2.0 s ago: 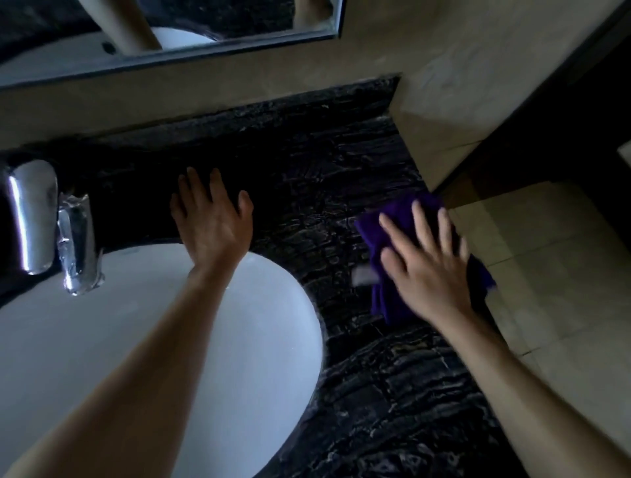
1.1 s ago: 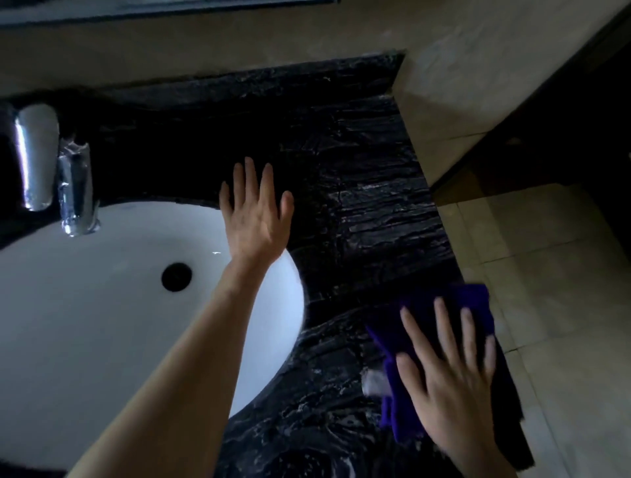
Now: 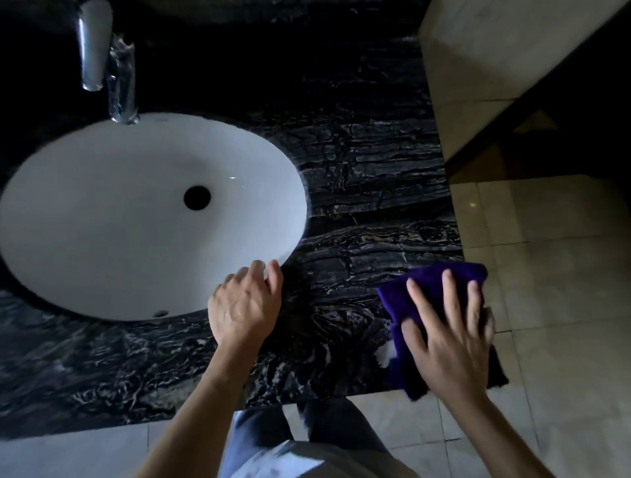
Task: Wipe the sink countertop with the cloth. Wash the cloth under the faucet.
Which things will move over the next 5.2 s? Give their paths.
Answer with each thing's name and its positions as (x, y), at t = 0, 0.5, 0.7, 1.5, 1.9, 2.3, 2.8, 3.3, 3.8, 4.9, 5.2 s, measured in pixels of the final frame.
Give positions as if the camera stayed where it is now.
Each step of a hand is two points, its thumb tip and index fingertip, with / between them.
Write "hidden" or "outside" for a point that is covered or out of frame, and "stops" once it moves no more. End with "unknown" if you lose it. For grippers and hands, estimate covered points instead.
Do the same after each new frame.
purple cloth: (440, 327) (355, 276) (352, 305) (351, 199) (348, 194) (347, 194) (348, 195) (304, 172) (166, 185) (168, 147) (187, 148)
chrome faucet handle: (94, 43) (94, 43) (94, 43) (94, 43) (93, 39) (90, 39) (77, 24) (74, 20) stops
left hand: (268, 264)/(261, 287) (269, 262)/(262, 285) (269, 261)/(262, 286) (205, 204)/(216, 203) (94, 78)/(117, 91) (96, 75)/(112, 85) (75, 60)/(98, 74) (167, 199)/(179, 197) (133, 174)/(165, 181) (131, 149)/(134, 130) (159, 153)/(159, 148)
right hand: (409, 323)/(414, 285) (319, 287)/(326, 245) (313, 304)/(316, 263) (315, 193)/(327, 158) (315, 189)/(327, 154) (315, 187)/(326, 153) (306, 196)/(340, 163) (288, 216)/(290, 169) (175, 155)/(165, 159) (193, 140)/(198, 133) (202, 124)/(219, 134)

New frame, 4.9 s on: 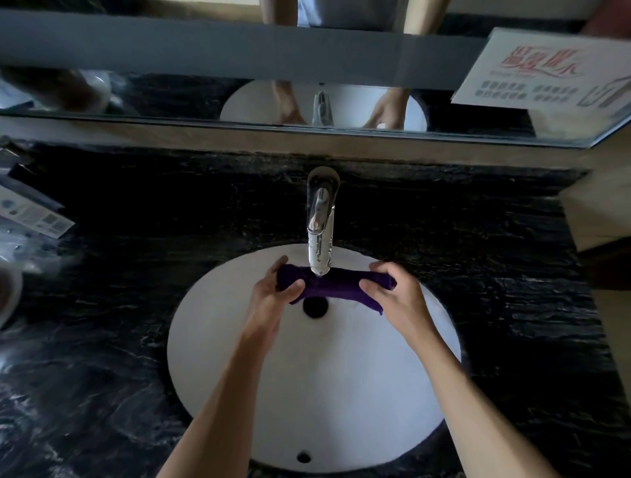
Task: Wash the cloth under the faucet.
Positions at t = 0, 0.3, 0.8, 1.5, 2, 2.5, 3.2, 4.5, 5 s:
purple cloth: (335, 284) (353, 288) (321, 292) (298, 289) (324, 288) (319, 301) (318, 303) hidden hidden
left hand: (304, 283)/(300, 261) (321, 285)/(320, 279) (290, 274)/(287, 270) (264, 280)/(259, 275) (321, 269)/(325, 270) (304, 276)/(310, 280) (317, 274)/(319, 289) unknown
right hand: (360, 281)/(365, 276) (379, 275)/(388, 281) (351, 288)/(347, 278) (317, 271)/(317, 264) (308, 282)/(309, 276) (333, 268)/(327, 275) (317, 263)/(315, 270) (314, 271)/(314, 271) unknown

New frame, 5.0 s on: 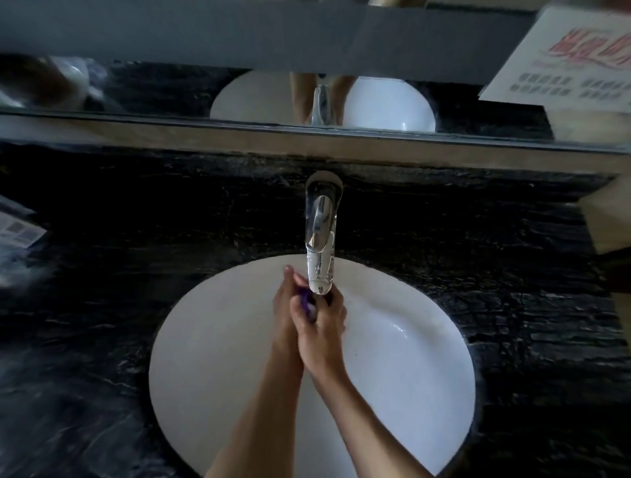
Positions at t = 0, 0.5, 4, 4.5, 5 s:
purple cloth: hidden (310, 312) (307, 303) (332, 314) (367, 316)

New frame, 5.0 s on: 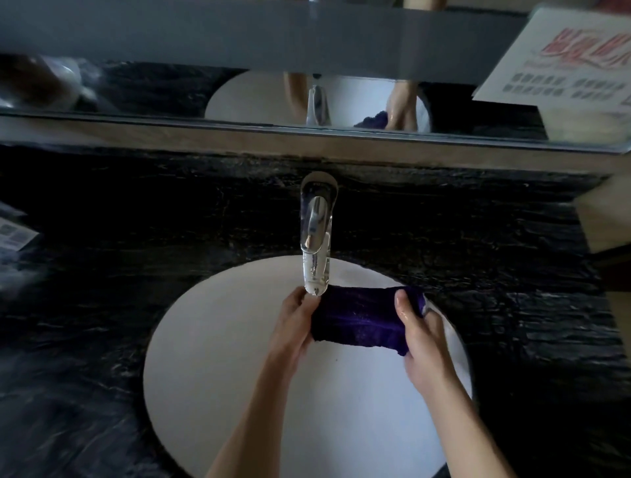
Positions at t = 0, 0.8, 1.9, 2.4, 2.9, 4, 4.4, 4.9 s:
purple cloth: (363, 317) (307, 303) hidden hidden (306, 311) (315, 305) (312, 305) (308, 306)
left hand: (324, 291)/(329, 293) (271, 291)/(279, 285) unknown
right hand: (397, 290)/(385, 300) (334, 288)/(327, 280) (298, 283)/(310, 279) unknown

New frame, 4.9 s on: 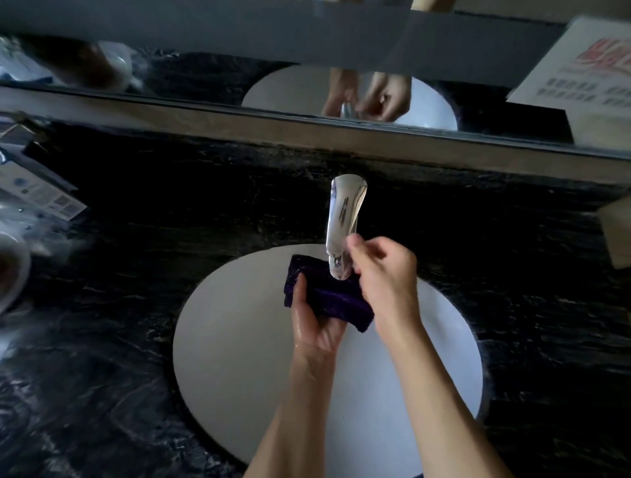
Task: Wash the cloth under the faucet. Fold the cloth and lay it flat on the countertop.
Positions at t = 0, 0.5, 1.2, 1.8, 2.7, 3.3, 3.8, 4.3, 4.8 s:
purple cloth: (328, 294) (315, 321) (317, 321) (343, 345) (353, 352) (338, 328) (328, 328) (342, 329) (393, 376)
left hand: (311, 270)/(336, 265) (290, 303)/(314, 296) (350, 358)/(327, 305) (323, 306)/(369, 334) (363, 349)/(382, 354) (361, 353)/(356, 341) (352, 352)/(347, 351) (345, 355)/(340, 335) (377, 363)/(356, 359)
right hand: (351, 238)/(354, 260) (357, 304)/(335, 301) (289, 321)/(317, 294) (349, 322)/(338, 316) (326, 319)/(343, 325) (318, 310)/(319, 301) (328, 316)/(322, 317) (352, 301)/(343, 300) (422, 374)/(405, 361)

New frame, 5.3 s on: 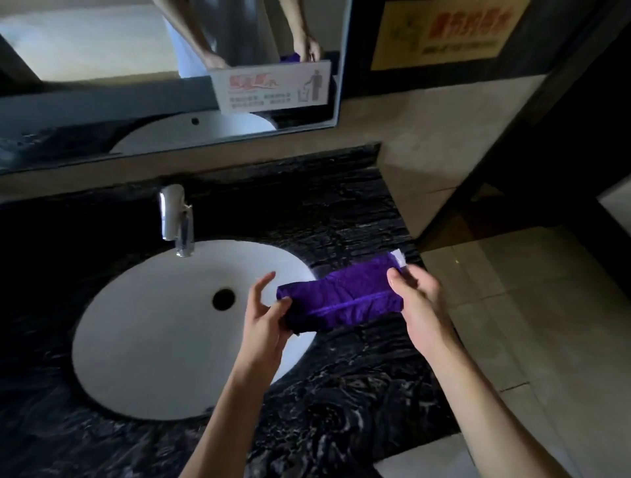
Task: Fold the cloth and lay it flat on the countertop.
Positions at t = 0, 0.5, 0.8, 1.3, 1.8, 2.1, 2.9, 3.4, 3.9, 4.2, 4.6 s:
purple cloth: (341, 295) (402, 309) (395, 307) (398, 306) (374, 276) (360, 240) (357, 230) (363, 250) (363, 252) (369, 243) (367, 263)
left hand: (289, 302)/(283, 276) (376, 320)/(376, 307) (368, 324)/(371, 312) (352, 288)/(350, 304) (326, 249)/(327, 263) (317, 208)/(320, 210) (326, 236)/(324, 233) (347, 313)/(345, 303) (349, 303)/(338, 298) (347, 272)/(340, 277) (347, 317)/(334, 311)
right hand: (386, 270)/(388, 283) (438, 308)/(432, 287) (422, 323)/(414, 306) (418, 269)/(416, 277) (398, 241)/(395, 236) (377, 204)/(375, 205) (390, 226)/(391, 223) (418, 296)/(416, 287) (412, 294)/(416, 270) (415, 266)/(421, 247) (422, 297)/(425, 289)

